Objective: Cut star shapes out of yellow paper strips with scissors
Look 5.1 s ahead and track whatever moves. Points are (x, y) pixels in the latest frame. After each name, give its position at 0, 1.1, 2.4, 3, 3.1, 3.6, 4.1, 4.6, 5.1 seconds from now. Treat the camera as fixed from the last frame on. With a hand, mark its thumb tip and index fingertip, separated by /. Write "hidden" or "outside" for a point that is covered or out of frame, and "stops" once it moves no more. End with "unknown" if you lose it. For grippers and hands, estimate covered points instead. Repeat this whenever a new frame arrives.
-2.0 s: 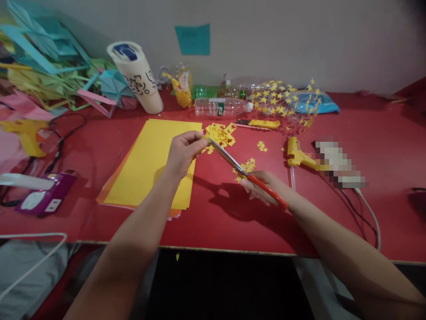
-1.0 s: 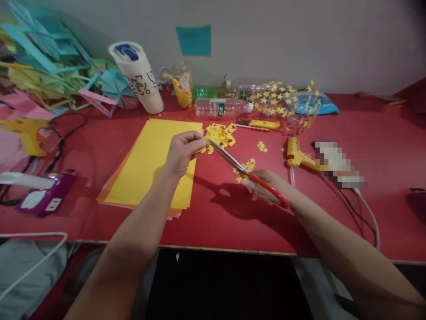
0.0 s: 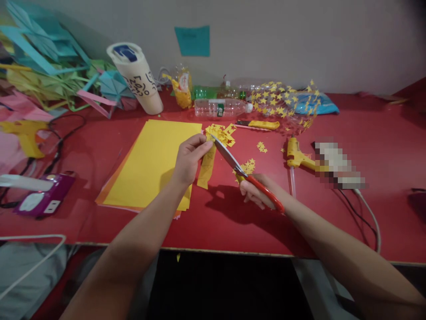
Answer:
red-handled scissors: (245, 174) (249, 169) (261, 156) (245, 174) stops
yellow paper strip with drawn stars: (207, 164) (205, 166) (228, 152) (185, 126) (186, 127) (182, 125) (186, 129) stops
left hand: (212, 143)/(207, 151) (216, 147)/(209, 154) (243, 171)/(238, 178) (206, 141)/(203, 146) (207, 142)/(205, 146) (205, 139)/(203, 144) (210, 143)/(210, 145) stops
right hand: (233, 183)/(245, 194) (234, 178)/(249, 187) (241, 170)/(250, 177) (234, 186)/(249, 191) (234, 187)/(247, 192) (234, 188)/(248, 191) (237, 188)/(246, 193) (238, 188)/(247, 194) (235, 184)/(248, 193)

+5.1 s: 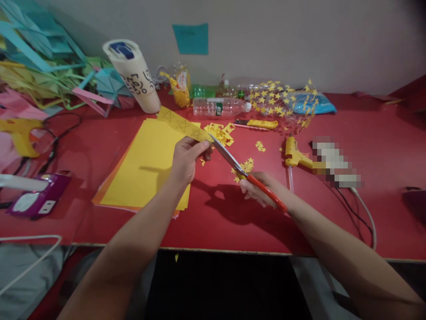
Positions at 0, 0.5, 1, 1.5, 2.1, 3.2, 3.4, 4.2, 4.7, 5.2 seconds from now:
yellow paper strip with drawn stars: (184, 124) (185, 120) (187, 121) (182, 122) (184, 144) (185, 146) (183, 142) (196, 107) (210, 106) (211, 107)
left hand: (208, 143)/(207, 146) (207, 143)/(206, 145) (207, 144)/(206, 146) (206, 143)/(207, 146) (210, 142)/(213, 148) (210, 143)/(213, 150) (208, 142)/(211, 150) (202, 136)/(199, 145) (203, 138)/(202, 142) (204, 139)/(203, 143)

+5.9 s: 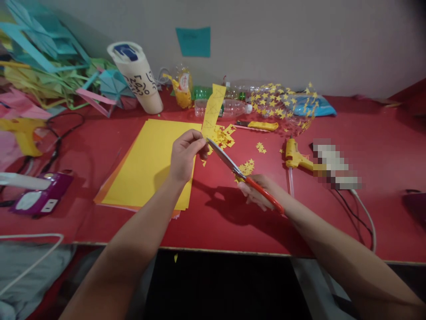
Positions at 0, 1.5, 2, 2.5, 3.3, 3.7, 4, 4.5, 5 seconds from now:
yellow paper strip with drawn stars: (213, 112) (193, 115) (193, 115) (199, 111) (232, 136) (231, 146) (234, 145) (236, 143) (235, 146)
left hand: (204, 140)/(203, 144) (210, 144)/(210, 150) (211, 144)/(211, 148) (208, 143)/(205, 149) (205, 138)/(204, 143) (206, 142)/(206, 146) stops

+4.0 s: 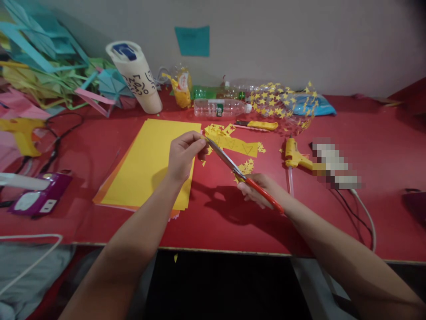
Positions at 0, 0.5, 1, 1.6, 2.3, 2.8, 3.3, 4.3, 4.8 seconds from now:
red-handled scissors: (242, 176) (243, 176) (244, 176) (244, 175) (242, 177) (242, 178) (242, 179) (251, 160) (265, 150)
yellow paper strip with drawn stars: (234, 145) (236, 143) (234, 146) (235, 140) (224, 124) (217, 125) (219, 123) (233, 183) (248, 185)
left hand: (205, 141)/(206, 146) (204, 141)/(205, 147) (203, 142)/(204, 147) (202, 140)/(204, 148) (207, 145)/(208, 153) (208, 144)/(209, 154) (208, 144)/(210, 153) (223, 169)/(219, 174) (237, 166)/(229, 173)
right hand: (230, 187)/(248, 193) (230, 188)/(247, 193) (231, 188)/(250, 194) (232, 188)/(249, 194) (231, 188)/(245, 197) (230, 184)/(244, 198) (227, 188)/(244, 199) (239, 177)/(240, 179) (249, 165)/(249, 168)

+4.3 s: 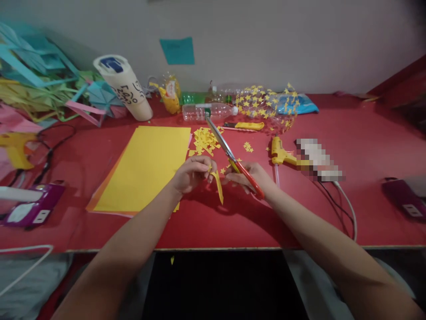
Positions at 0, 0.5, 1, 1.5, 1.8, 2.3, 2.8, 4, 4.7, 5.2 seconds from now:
red-handled scissors: (234, 160) (246, 150) (248, 149) (255, 144) (248, 147) (236, 161) (231, 169) stops
yellow paper strip with drawn stars: (218, 183) (230, 183) (240, 184) (241, 171) (236, 175) (206, 152) (201, 150) (199, 151) (199, 152) (206, 151)
left hand: (207, 170)/(204, 176) (219, 167)/(212, 173) (222, 161)/(221, 165) unknown
right hand: (224, 177)/(226, 179) (232, 165)/(234, 168) (233, 169)/(243, 170) (237, 158)/(247, 162) (231, 163)/(243, 167) (225, 173)/(241, 178) (221, 180)/(237, 187) stops

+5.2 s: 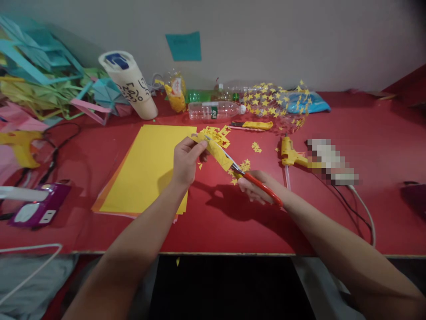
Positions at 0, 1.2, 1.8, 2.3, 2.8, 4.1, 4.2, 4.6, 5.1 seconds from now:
yellow paper strip with drawn stars: (216, 152) (220, 150) (205, 152) (199, 145) (197, 147) (198, 152) stops
left hand: (207, 141)/(206, 147) (208, 140)/(207, 147) (201, 139)/(196, 144) (203, 139)/(199, 141) (202, 140)/(199, 142) (203, 147)/(199, 148) stops

